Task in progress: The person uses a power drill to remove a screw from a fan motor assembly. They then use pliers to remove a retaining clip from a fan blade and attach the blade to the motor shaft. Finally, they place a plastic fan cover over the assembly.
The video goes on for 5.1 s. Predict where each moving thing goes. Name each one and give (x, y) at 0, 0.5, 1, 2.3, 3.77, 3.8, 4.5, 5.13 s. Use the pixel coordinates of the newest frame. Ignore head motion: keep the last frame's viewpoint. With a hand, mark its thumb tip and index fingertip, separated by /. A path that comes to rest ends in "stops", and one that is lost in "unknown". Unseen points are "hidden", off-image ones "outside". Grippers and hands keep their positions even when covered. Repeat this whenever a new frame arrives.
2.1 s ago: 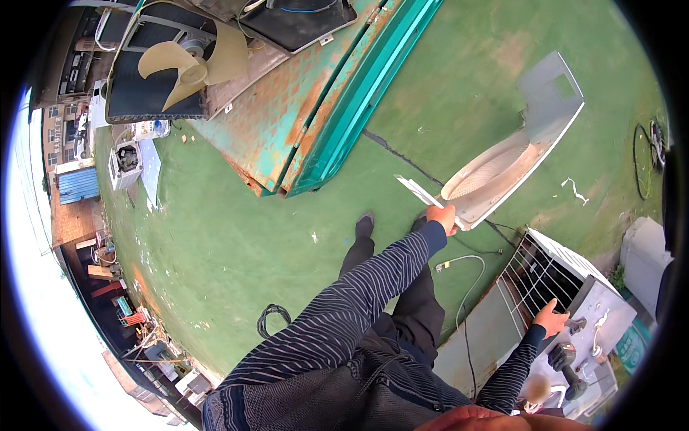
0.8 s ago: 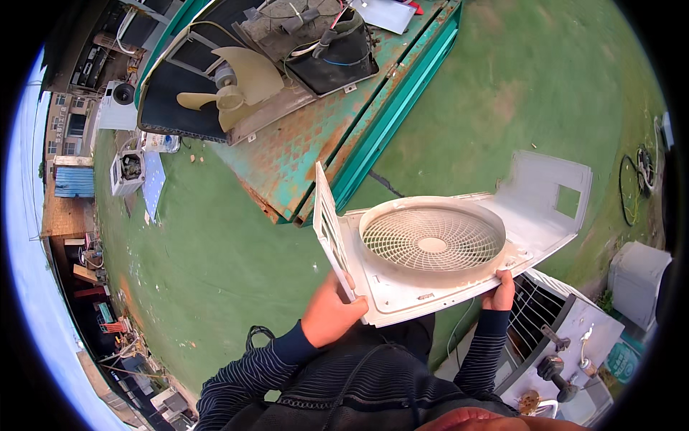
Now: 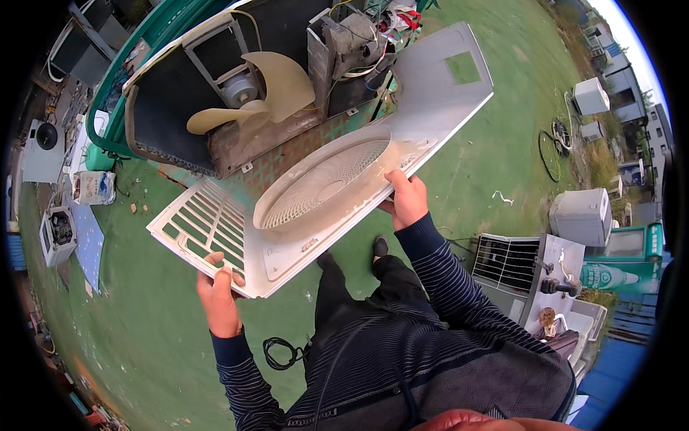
white air conditioner cover with round fan grille: (344, 178) (318, 174) (332, 159) (386, 117) (365, 176) (364, 180) (394, 145) (391, 144)
left hand: (224, 269)/(220, 256) (200, 256)/(196, 246) (181, 249)/(185, 240) (295, 174)/(256, 156) (357, 211)/(350, 210) (357, 215)/(350, 215) (375, 239)/(366, 246) (369, 243)/(362, 247)
right hand: (392, 170)/(387, 167) (399, 141)/(385, 146) (383, 131)/(381, 137) (421, 126)/(405, 135) (480, 77)/(471, 79) (471, 74)/(465, 77) (370, 76)/(371, 81) (369, 81)/(366, 79)

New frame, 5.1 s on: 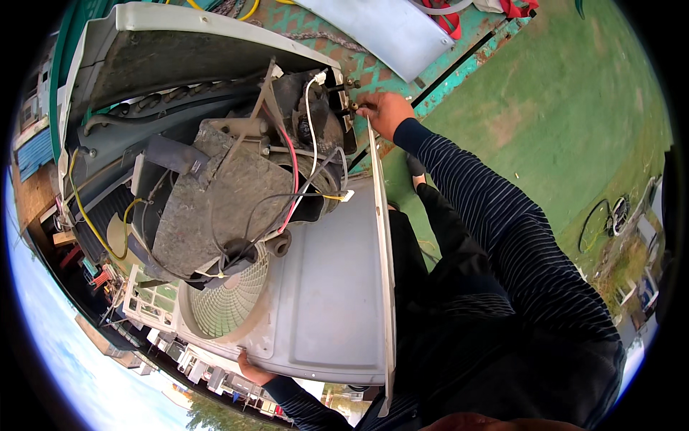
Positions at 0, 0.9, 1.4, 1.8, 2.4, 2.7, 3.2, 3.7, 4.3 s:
white air conditioner cover with round fan grille: (289, 296) (286, 292) (282, 293) (272, 291) (271, 291) (263, 289) (268, 289) (289, 279) (276, 335)
left hand: (241, 350)/(247, 338) (238, 350)/(244, 335) (232, 347)/(238, 332) (226, 345)/(232, 332) (232, 347)/(236, 335) (235, 349)/(236, 339) (241, 349)/(242, 341) (251, 337)/(251, 320) (261, 331)/(251, 318)
right hand: (360, 113)/(363, 102) (362, 110)/(364, 102) (362, 110)/(364, 103) (387, 144)/(391, 133) (452, 218)/(453, 217) (438, 220)/(438, 218) (441, 226)/(440, 226) (435, 257)/(433, 250) (420, 384)/(426, 330)

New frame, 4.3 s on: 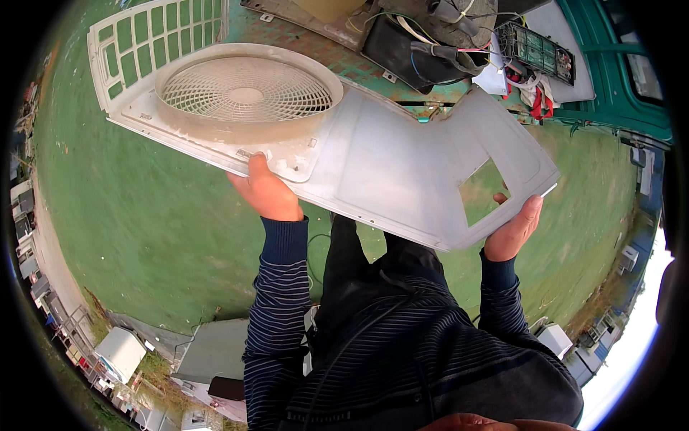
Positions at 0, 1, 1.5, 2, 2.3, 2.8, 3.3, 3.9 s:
white air conditioner cover with round fan grille: (328, 145) (365, 132) (391, 105) (368, 70) (351, 47) (379, 35) (431, 53) (430, 60)
left hand: (257, 155)/(238, 141) (249, 141)/(238, 124) (217, 89)/(221, 93) (180, 52)/(187, 60) (181, 31)/(187, 40) (196, 14)/(199, 25) (193, 5)/(195, 16) (186, 9)/(186, 21)
right hand: (544, 201)/(526, 173) (491, 194)/(501, 178) (502, 169)/(503, 152) (530, 143)/(529, 135) (541, 130)/(536, 122) (556, 121)/(537, 110) (558, 74)/(544, 71) (548, 92)/(546, 79)

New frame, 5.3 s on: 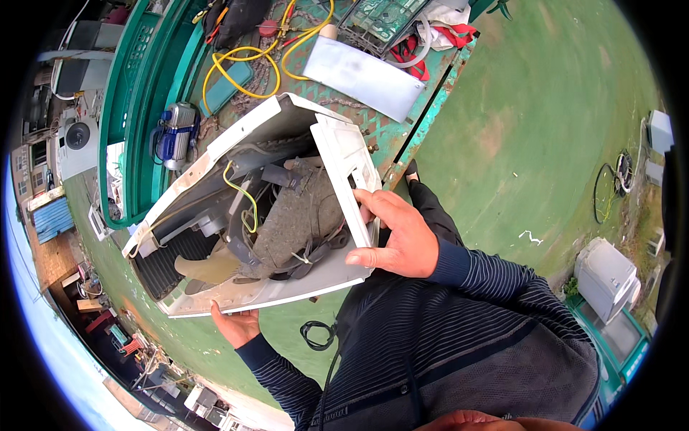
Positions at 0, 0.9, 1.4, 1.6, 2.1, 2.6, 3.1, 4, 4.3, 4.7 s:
white air conditioner cover with round fan grille: (289, 289) (289, 290) (286, 299) (283, 303) (300, 294) (293, 290) (294, 293) (292, 292) (286, 276) (286, 284)
left hand: (211, 301)/(220, 291) (252, 322)/(252, 314) (248, 318)/(251, 311) (242, 311)/(245, 298) (248, 299)/(253, 287) (236, 306)/(243, 289) (247, 311)/(250, 297) (237, 301)/(242, 296) (225, 290)/(236, 282) (294, 301)/(251, 301)
right hand: (355, 257)/(360, 195) (360, 173)/(366, 169) (366, 193)/(371, 186) (374, 187)/(377, 196) (380, 197)/(375, 162) (367, 221)/(373, 175) (376, 209)/(378, 185) (356, 196)/(360, 183) (331, 164)/(342, 157) (322, 163)/(351, 157)

